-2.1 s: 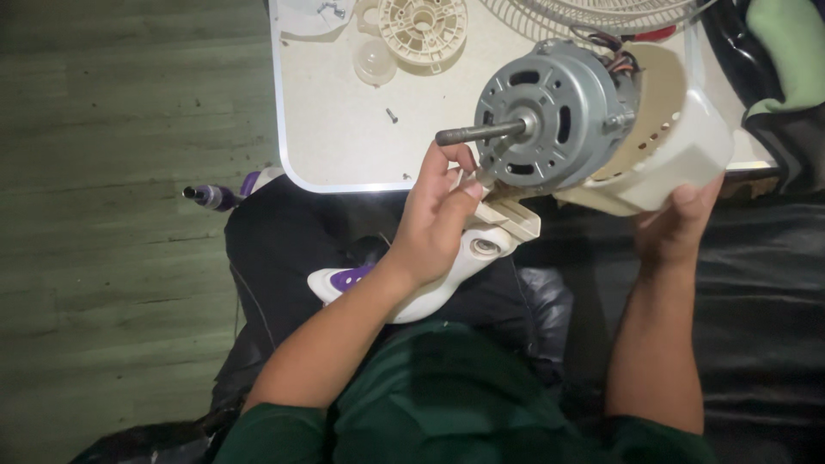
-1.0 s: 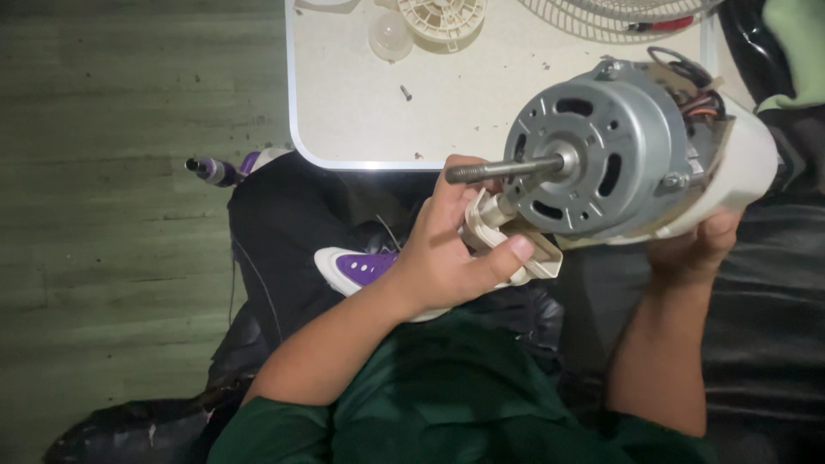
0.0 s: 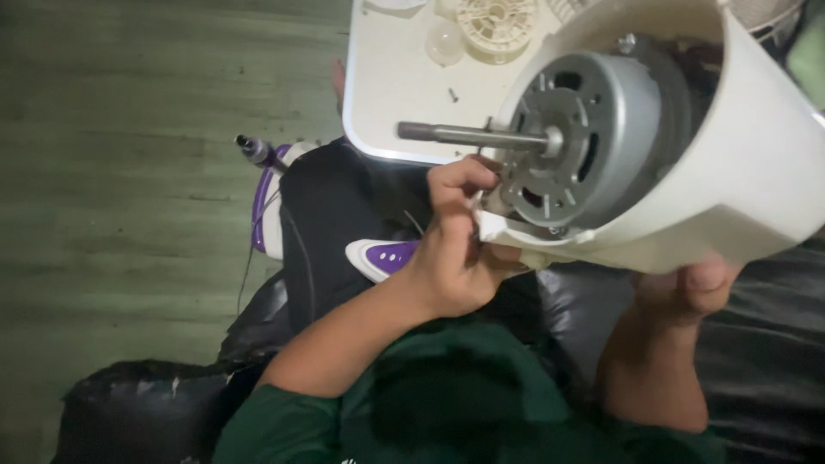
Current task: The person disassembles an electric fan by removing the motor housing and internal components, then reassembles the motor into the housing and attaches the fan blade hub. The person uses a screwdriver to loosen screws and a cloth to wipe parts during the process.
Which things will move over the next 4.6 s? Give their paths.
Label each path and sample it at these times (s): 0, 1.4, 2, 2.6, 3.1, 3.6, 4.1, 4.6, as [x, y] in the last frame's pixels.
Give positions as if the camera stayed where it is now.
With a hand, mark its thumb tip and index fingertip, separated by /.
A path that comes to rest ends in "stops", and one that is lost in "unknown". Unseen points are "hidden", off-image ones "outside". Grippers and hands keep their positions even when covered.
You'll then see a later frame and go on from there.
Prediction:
fan motor on white and purple stand: [586, 142] [242, 418] [272, 331] [272, 314] [277, 306] [273, 303] [259, 287] [261, 265]
white plastic motor housing: [722, 161] [172, 225] [230, 165] [242, 117] [266, 109] [268, 98] [275, 120] [271, 99]
left hand: [524, 240]/[490, 182] [145, 421]/[103, 369] outside outside outside [77, 438]/outside [292, 330]/[178, 214] [291, 281]/[230, 215]
right hand: [706, 264]/[705, 186] [219, 352]/[241, 206] [242, 288]/[251, 178] [258, 276]/[266, 175] [266, 268]/[279, 162] [271, 266]/[275, 167] [304, 260]/[310, 173] [350, 206]/[337, 115]

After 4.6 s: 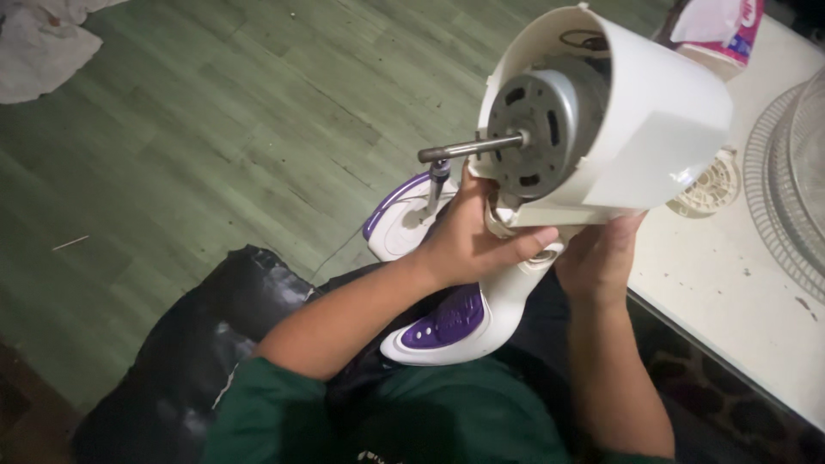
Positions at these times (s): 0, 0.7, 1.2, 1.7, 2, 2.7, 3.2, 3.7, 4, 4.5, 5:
fan motor on white and purple stand: [513, 222] [633, 238] [651, 251] [651, 267] [653, 274] [676, 270] [675, 270] [671, 273] [667, 268] [661, 260] [661, 261]
white plastic motor housing: [632, 122] [742, 184] [734, 209] [728, 231] [729, 238] [751, 252] [746, 258] [746, 260] [741, 256] [729, 248] [729, 249]
left hand: [550, 244]/[544, 176] [670, 267]/[667, 177] [682, 275]/[664, 193] [687, 284]/[665, 207] [691, 288]/[678, 209] [687, 296]/[682, 211] [683, 303]/[678, 216] [681, 300]/[669, 264] [675, 282]/[652, 253] [669, 280]/[635, 247] [670, 281]/[652, 217]
right hand: [628, 220]/[624, 156] [744, 266]/[696, 219] [735, 277]/[725, 243] [714, 294]/[710, 271] [710, 302]/[702, 287] [775, 264]/[807, 235] [795, 278]/[811, 242] [801, 283]/[813, 247] [798, 279]/[807, 245] [783, 276]/[799, 242] [786, 275]/[806, 242]

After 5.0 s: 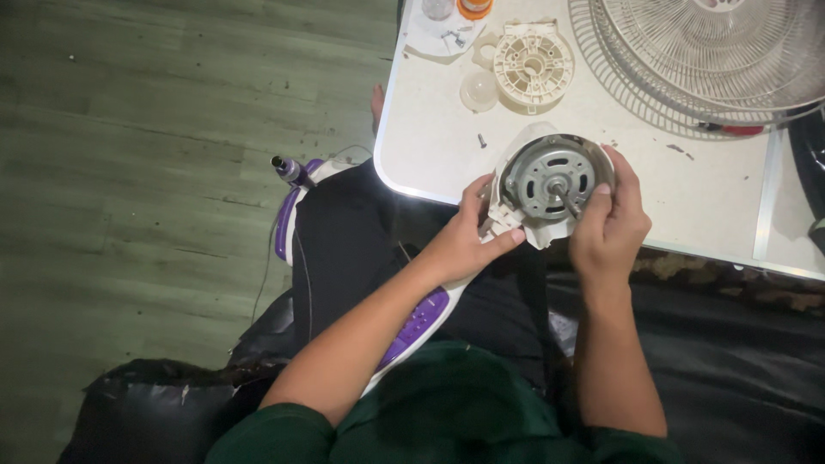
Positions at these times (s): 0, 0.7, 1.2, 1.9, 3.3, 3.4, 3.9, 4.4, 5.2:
fan motor on white and purple stand: [505, 219] [508, 219] [512, 222] [507, 227] [494, 231] [494, 232] [489, 242] [494, 239] [491, 232]
white plastic motor housing: [554, 180] [550, 173] [553, 170] [551, 172] [550, 168] [550, 168] [573, 178] [565, 176] [548, 172]
left hand: [521, 235]/[487, 173] [500, 211]/[505, 189] [503, 205]/[505, 197] [497, 226]/[500, 212] [455, 199]/[444, 199] [486, 223]/[482, 207] [519, 216]/[517, 209] [499, 210]/[498, 203] [471, 204]/[474, 196]

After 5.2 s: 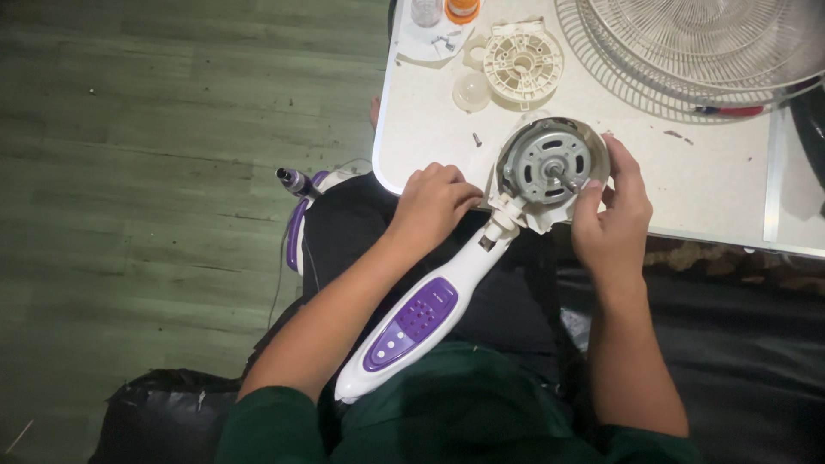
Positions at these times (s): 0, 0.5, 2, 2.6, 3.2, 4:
fan motor on white and purple stand: [496, 229] [498, 224] [492, 231] [486, 231] [484, 231] [472, 245]
white plastic motor housing: [552, 168] [552, 166] [542, 185] [540, 192] [539, 187] [531, 230]
round slotted plastic motor cover: [522, 63] [522, 63] [522, 63] [522, 63] [560, 72] [512, 171]
left hand: [476, 203]/[479, 195] [472, 195]/[466, 204] [506, 250]/[476, 170] [502, 248]/[475, 178] [500, 253]/[467, 178] [495, 254]/[466, 180]
right hand: [596, 182]/[610, 138] [594, 188]/[613, 135] [583, 198]/[597, 157] [567, 89]/[578, 70] [596, 93]/[602, 63] [556, 182]/[571, 183]

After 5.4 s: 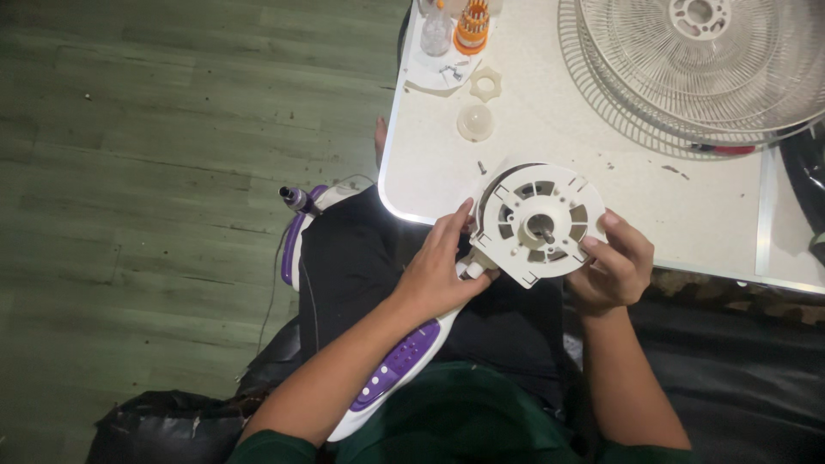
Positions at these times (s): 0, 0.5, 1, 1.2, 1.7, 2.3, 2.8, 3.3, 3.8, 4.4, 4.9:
fan motor on white and purple stand: [474, 267] [472, 268] [465, 267] [466, 271] [437, 320] [423, 341] [430, 329] [458, 292] [464, 285] [468, 278] [471, 280]
white plastic motor housing: [496, 184] [507, 173] [504, 172] [504, 170] [493, 170] [499, 167] [500, 163] [498, 159] stops
round slotted plastic motor cover: [539, 224] [538, 222] [537, 222] [536, 221] [525, 214] [532, 214] [535, 210] [530, 204] [530, 207] [525, 203] [532, 205]
left hand: [495, 276]/[467, 196] [501, 279]/[473, 202] [496, 271]/[473, 198] [494, 272]/[471, 195] [488, 241]/[467, 180] [490, 243]/[474, 183] [495, 242]/[477, 181] [487, 231]/[478, 173] [474, 233]/[472, 178] [474, 234]/[465, 207] [477, 233]/[470, 224]
right hand: [557, 232]/[589, 239] [587, 256]/[584, 227] [566, 240]/[598, 196] [566, 237]/[598, 195] [558, 232]/[590, 189] [557, 232]/[599, 195] [521, 261]/[603, 180] [510, 256]/[593, 179] [509, 260]/[589, 178] [509, 265]/[584, 174] [514, 266]/[591, 175]

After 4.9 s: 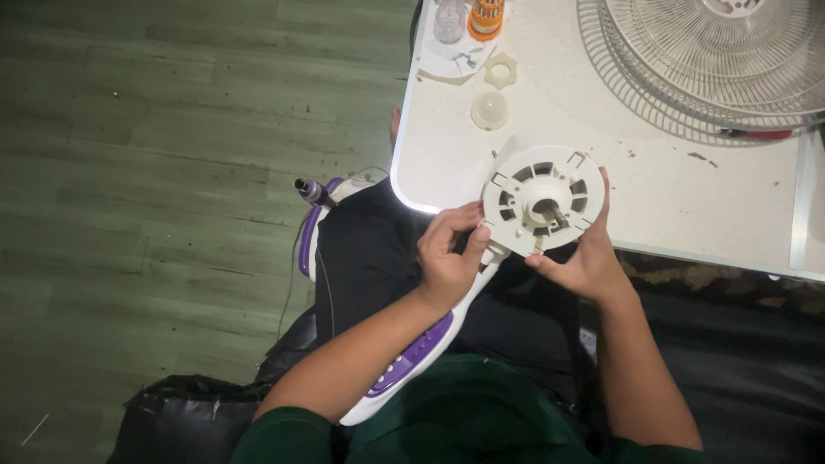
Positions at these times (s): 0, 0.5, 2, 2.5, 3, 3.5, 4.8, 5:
fan motor on white and purple stand: [481, 277] [456, 300] [472, 274] [475, 274] [473, 272] [470, 269] [435, 325] [437, 327]
white plastic motor housing: [508, 150] [501, 148] [524, 148] [527, 147] [527, 147] [521, 141] [544, 168] [543, 172]
round slotted plastic motor cover: [543, 200] [533, 198] [535, 202] [530, 201] [529, 201] [522, 193] [571, 225] [569, 229]
left hand: [486, 229]/[479, 220] [515, 252]/[477, 170] [489, 184]/[502, 139] [481, 181]/[498, 140] [482, 180]/[500, 142] [481, 178]/[494, 139] [555, 222]/[560, 190] [554, 223]/[559, 191]
right hand: [525, 262]/[604, 167] [521, 261]/[599, 163] [558, 229]/[582, 166] [558, 224]/[584, 161] [554, 227]/[582, 163] [558, 218]/[568, 159] [627, 196]/[591, 165] [625, 196]/[591, 168]

